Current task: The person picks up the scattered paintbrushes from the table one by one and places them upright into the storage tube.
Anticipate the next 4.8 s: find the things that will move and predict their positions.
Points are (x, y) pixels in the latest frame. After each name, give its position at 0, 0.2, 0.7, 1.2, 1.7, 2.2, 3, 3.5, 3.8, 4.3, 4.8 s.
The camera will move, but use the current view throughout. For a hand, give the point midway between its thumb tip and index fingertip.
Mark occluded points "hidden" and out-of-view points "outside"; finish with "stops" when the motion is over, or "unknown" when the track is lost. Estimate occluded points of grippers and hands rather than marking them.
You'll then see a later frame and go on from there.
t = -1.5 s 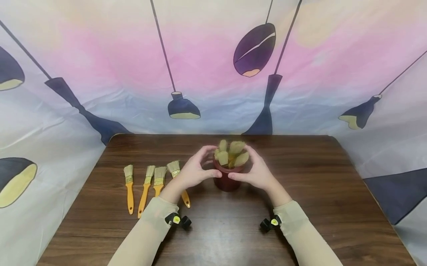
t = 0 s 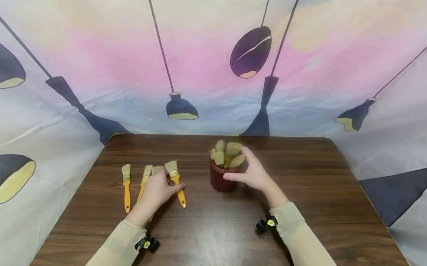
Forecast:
wide yellow-handled paintbrush: (177, 183) (174, 183) (173, 181) (175, 174) (182, 158) (191, 142) (214, 146) (230, 161) (225, 160) (224, 163) hidden
left hand: (171, 183) (168, 181) (167, 182) (168, 173) (175, 159) (186, 144) (208, 149) (215, 154) (217, 155) (215, 161) (210, 157)

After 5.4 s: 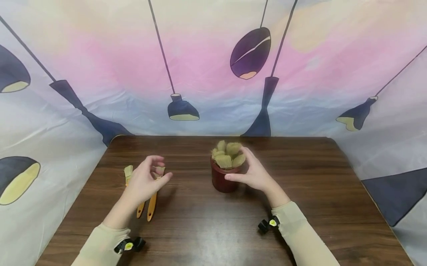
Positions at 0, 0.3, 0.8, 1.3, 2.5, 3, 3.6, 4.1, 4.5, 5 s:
wide yellow-handled paintbrush: (154, 194) (154, 194) (151, 191) (158, 186) (162, 184) (161, 179) (167, 158) (184, 136) (214, 128) (223, 143)
left hand: (163, 167) (150, 184) (150, 192) (156, 186) (158, 183) (157, 178) (163, 158) (181, 135) (208, 124) (221, 139)

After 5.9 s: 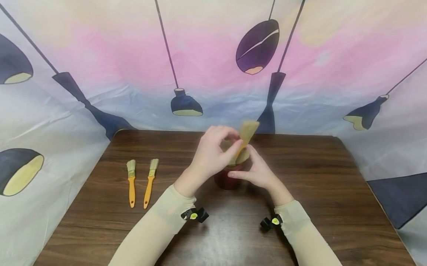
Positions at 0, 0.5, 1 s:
left hand: (234, 140) (234, 148) (227, 154)

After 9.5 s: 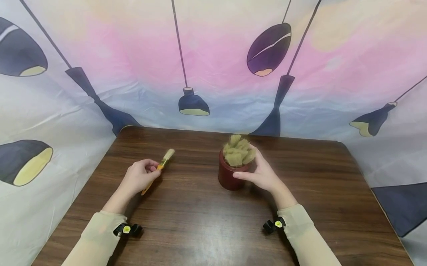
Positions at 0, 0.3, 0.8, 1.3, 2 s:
narrow yellow-handled paintbrush: (158, 171) (176, 150) (214, 120) (231, 134) (236, 136)
left hand: (153, 169) (171, 150) (208, 121) (226, 132) (232, 128)

